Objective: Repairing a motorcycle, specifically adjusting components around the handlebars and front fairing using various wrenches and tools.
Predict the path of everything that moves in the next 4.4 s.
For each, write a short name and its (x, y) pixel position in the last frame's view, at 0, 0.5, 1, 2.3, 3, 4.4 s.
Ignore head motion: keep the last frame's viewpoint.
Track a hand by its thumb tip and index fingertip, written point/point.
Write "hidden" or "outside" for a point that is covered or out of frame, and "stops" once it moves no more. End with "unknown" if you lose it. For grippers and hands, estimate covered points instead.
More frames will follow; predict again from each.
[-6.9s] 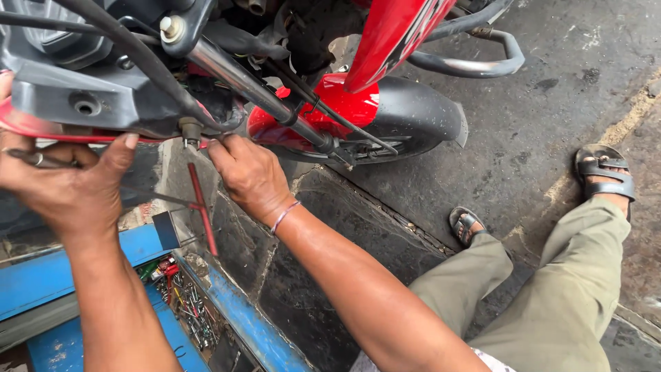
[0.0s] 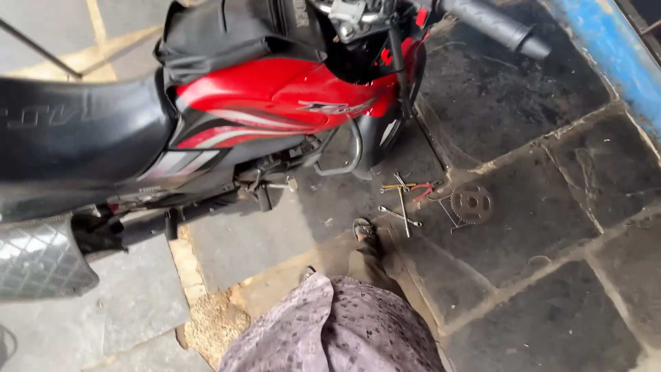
T-handle socket wrench with red handle: hidden (266, 250) (392, 164) (393, 93) (394, 95) (385, 89)

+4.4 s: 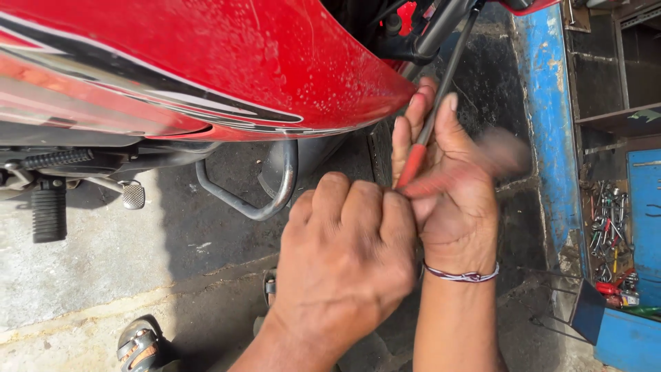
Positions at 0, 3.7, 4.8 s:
T-handle socket wrench with red handle: (435, 111) (458, 364) hidden
right hand: (454, 104)/(432, 86) (462, 358)/(448, 349) unknown

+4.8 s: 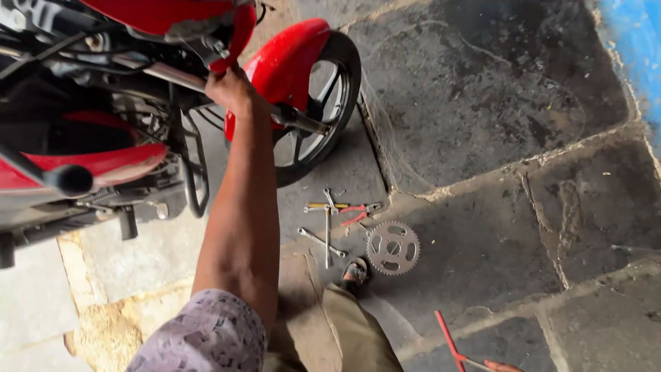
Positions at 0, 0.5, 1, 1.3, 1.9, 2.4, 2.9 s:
T-handle socket wrench with red handle: hidden (485, 355) (452, 352) (432, 356) (425, 353) (512, 291) (587, 247)

